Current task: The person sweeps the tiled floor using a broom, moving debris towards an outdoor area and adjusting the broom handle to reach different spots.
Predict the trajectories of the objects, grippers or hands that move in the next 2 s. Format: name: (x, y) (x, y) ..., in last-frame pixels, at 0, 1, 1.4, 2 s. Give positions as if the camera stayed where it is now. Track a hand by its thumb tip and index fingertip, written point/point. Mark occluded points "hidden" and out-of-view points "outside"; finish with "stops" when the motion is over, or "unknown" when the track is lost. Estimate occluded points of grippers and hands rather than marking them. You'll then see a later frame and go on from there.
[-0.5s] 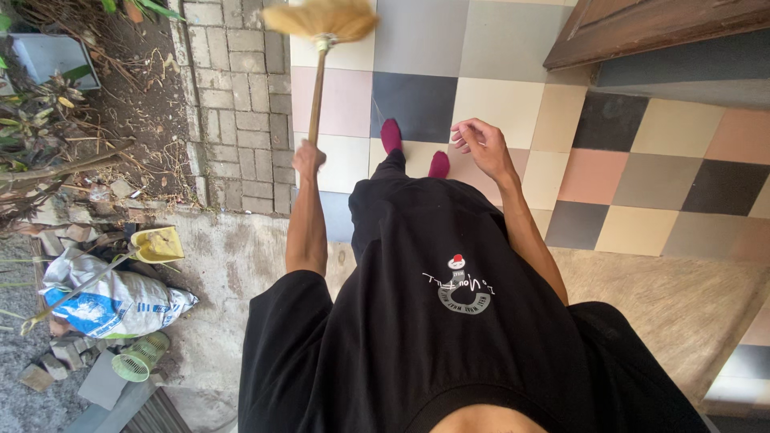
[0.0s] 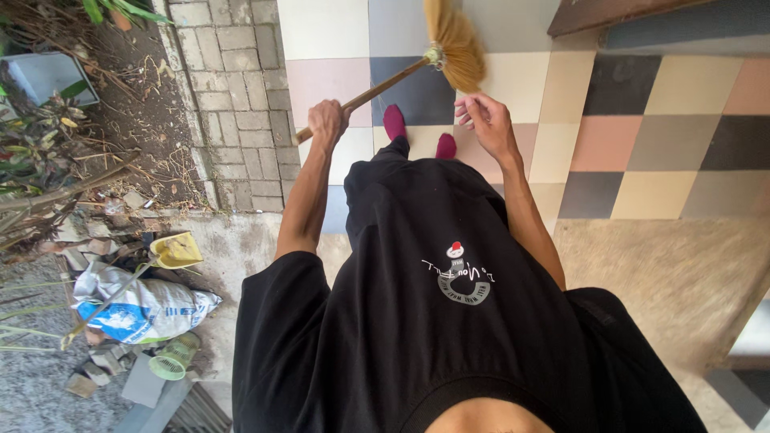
straw broom with wooden handle: (431, 57) (243, 59) (374, 33) (358, 45)
left hand: (352, 109)/(335, 114) (212, 82)/(202, 89) (305, 78)/(292, 84) (316, 81)/(309, 82)
right hand: (467, 99)/(458, 104) (454, 92)/(446, 98) (450, 85)/(442, 91) (456, 97)/(447, 100)

